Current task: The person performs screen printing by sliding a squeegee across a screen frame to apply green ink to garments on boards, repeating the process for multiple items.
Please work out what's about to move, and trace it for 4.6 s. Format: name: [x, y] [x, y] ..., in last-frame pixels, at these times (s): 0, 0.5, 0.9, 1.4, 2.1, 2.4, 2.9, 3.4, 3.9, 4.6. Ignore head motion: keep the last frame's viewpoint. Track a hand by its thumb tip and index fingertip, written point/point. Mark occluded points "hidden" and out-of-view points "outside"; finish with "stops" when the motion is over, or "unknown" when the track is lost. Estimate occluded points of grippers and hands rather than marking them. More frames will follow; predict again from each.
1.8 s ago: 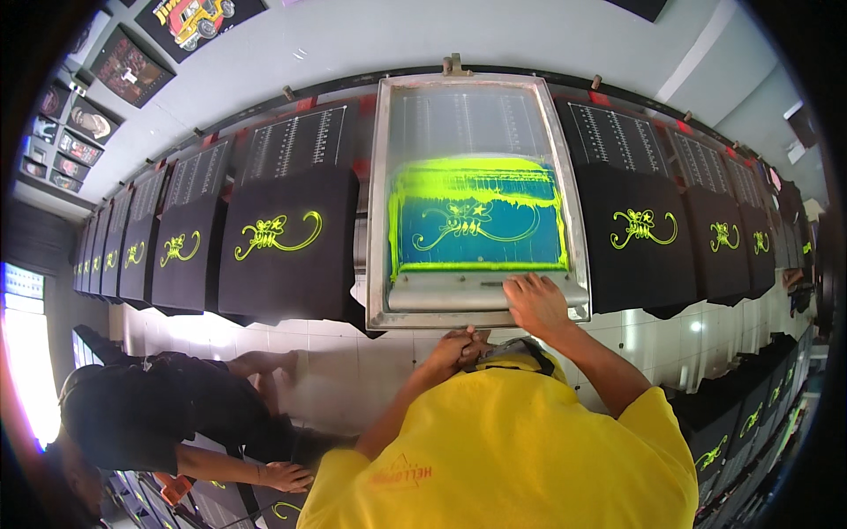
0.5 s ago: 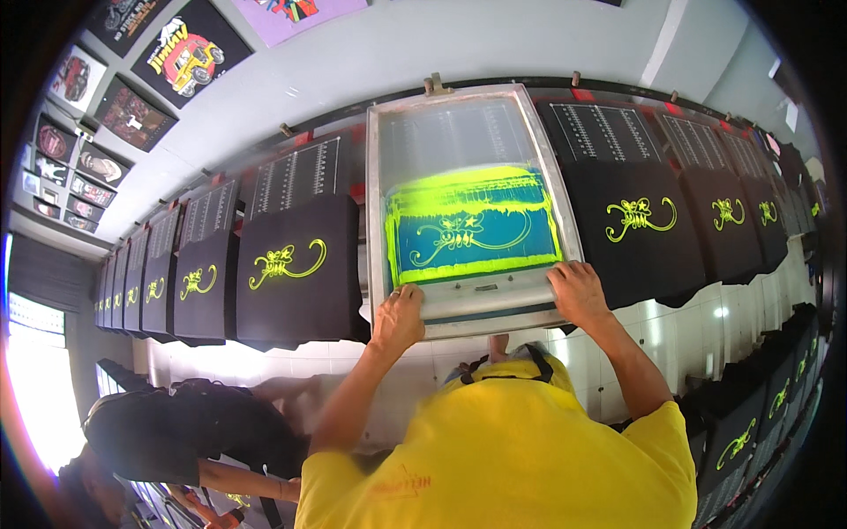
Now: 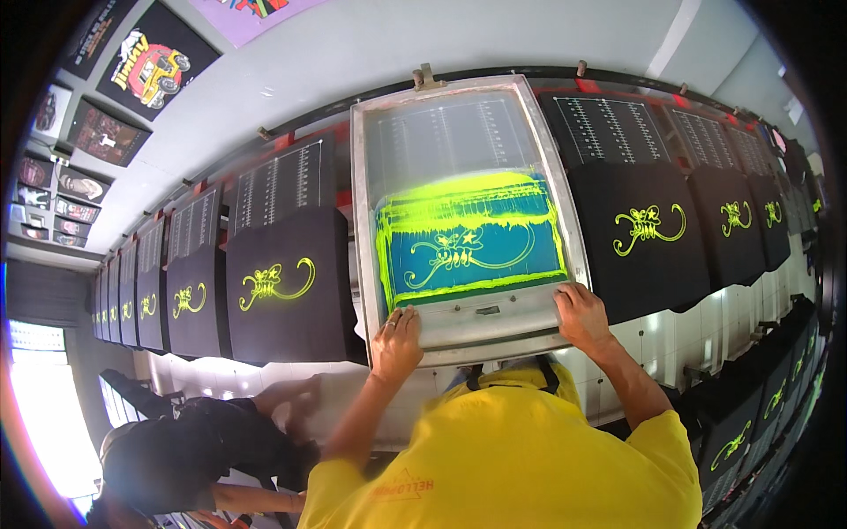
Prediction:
metal screen printing frame: [462, 214] [462, 214] [462, 214] [462, 214] [462, 214] [462, 214] [463, 210] [460, 211] [461, 216] [508, 208]
aluminum-handled squeegee: [484, 315] [465, 222] [476, 288] [470, 255] [478, 295] [481, 333] [696, 303] stops
left hand: [409, 332]/[414, 313] [390, 241]/[397, 228] [396, 312]/[403, 296] [395, 276]/[402, 259] [398, 320]/[405, 304] [408, 361]/[414, 335] [393, 344]/[380, 323] [359, 320]/[358, 332] [357, 312]/[364, 324] [395, 318]/[404, 331]
right hand: [562, 306]/[560, 298] [544, 211]/[542, 208] [558, 284]/[556, 279] [549, 248]/[547, 242] [558, 291]/[557, 287] [551, 338]/[551, 318] [576, 308]/[583, 287] [582, 289]/[581, 283] [583, 280]/[583, 273] [627, 266]/[625, 261]

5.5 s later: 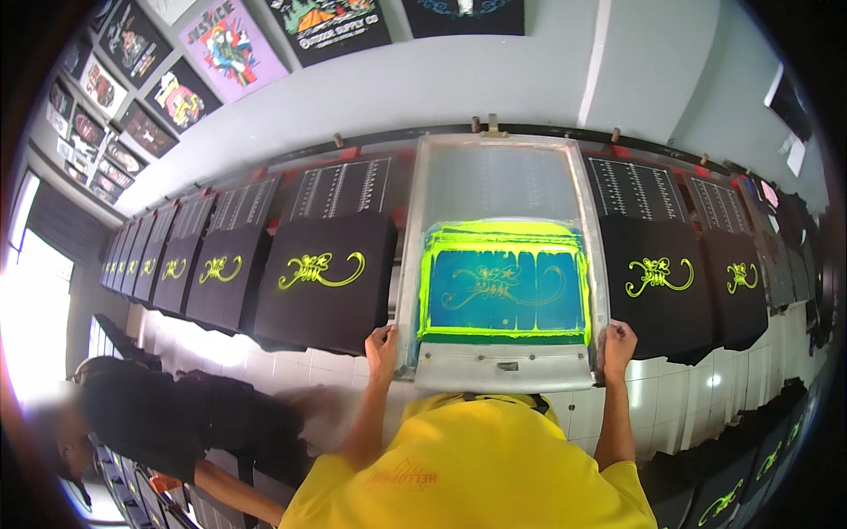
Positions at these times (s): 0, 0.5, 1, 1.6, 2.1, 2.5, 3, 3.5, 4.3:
metal screen printing frame: [503, 251] [500, 249] [494, 244] [497, 242] [493, 243] [485, 247] [490, 247] stops
aluminum-handled squeegee: [504, 365] [504, 365] [504, 365] [504, 365] [504, 365] [483, 352] [489, 340] [499, 248] [503, 293]
left hand: [394, 327]/[394, 327] [392, 320]/[390, 321] [388, 314]/[387, 316] [390, 313]/[386, 318] [391, 311]/[390, 315] [481, 390]/[489, 392] [490, 363]/[506, 372] [488, 367]/[495, 380] [485, 367]/[490, 382]
right hand: [610, 326]/[607, 323] [603, 317]/[601, 314] [600, 310]/[599, 306] [595, 312]/[594, 308] [582, 316]/[587, 297] [537, 370]/[516, 340] [526, 347]/[524, 329] [525, 264]/[522, 245] [531, 307]/[532, 293]

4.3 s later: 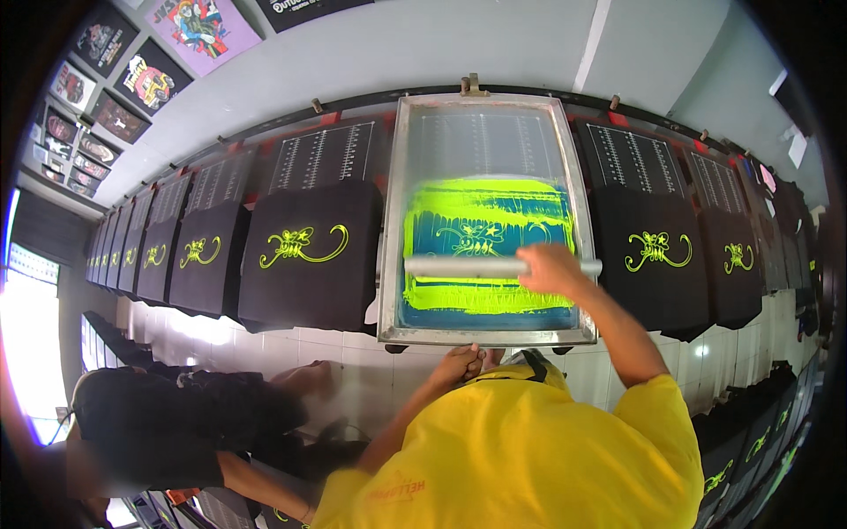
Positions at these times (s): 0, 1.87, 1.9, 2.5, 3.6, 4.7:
aluminum-handled squeegee: [496, 267] [489, 247] [489, 239] [494, 284] [490, 264] [479, 333]
left hand: [477, 342]/[483, 358] [421, 245]/[427, 238] [421, 239]/[426, 232] [417, 286]/[423, 278] [415, 264]/[420, 257] [373, 301]/[368, 291]
right hand: [526, 280]/[526, 264] [562, 250]/[561, 242] [561, 243]/[560, 235] [569, 286]/[567, 276] [568, 268]/[569, 259] [588, 301]/[591, 287]

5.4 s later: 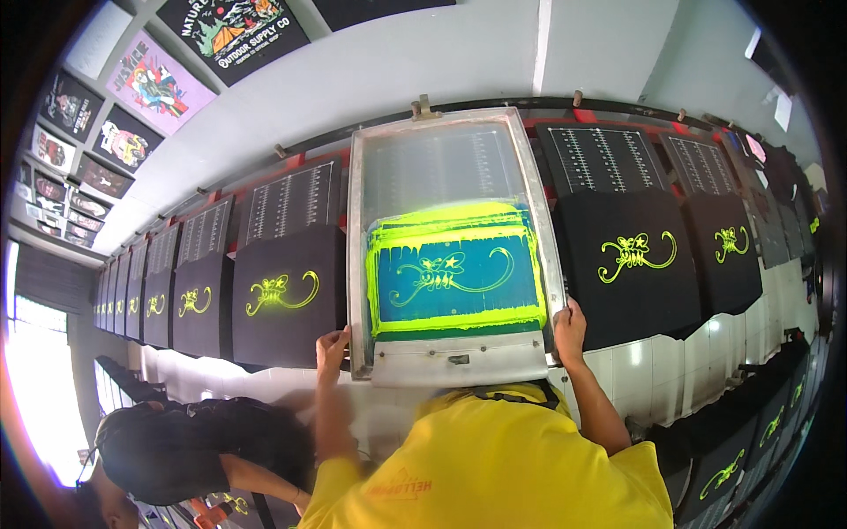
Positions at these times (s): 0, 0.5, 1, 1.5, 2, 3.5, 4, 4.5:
metal screen printing frame: [449, 242] [458, 244] [588, 232] [618, 226] [617, 224] [631, 227] [630, 236] [636, 234]
aluminum-handled squeegee: [458, 358] [458, 358] [458, 358] [458, 358] [458, 358] [458, 358] [619, 313] [613, 301]
left hand: [348, 327]/[354, 336] [339, 326]/[350, 341] [485, 328]/[491, 344] [531, 311]/[535, 320] [530, 307]/[533, 317] [557, 301]/[551, 299] [633, 371]/[632, 371] [634, 342]/[639, 343]
right hand: [566, 310]/[565, 300] [578, 305]/[574, 294] [679, 295]/[674, 286] [696, 286]/[691, 278] [695, 281]/[691, 271] [699, 273]/[699, 261] [671, 337]/[662, 312] [660, 322]/[663, 308]

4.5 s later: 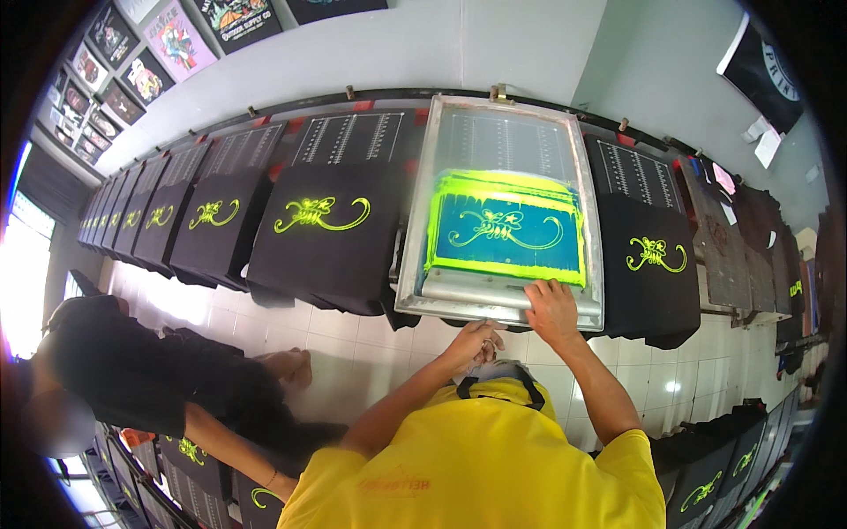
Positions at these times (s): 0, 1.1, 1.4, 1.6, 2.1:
aluminum-handled squeegee: [500, 291] [512, 185] [506, 223] [510, 267] [509, 290]
right hand: [530, 311]/[531, 294] [534, 200]/[536, 191] [537, 232]/[534, 218] [533, 281]/[534, 262] [533, 303]/[536, 287]

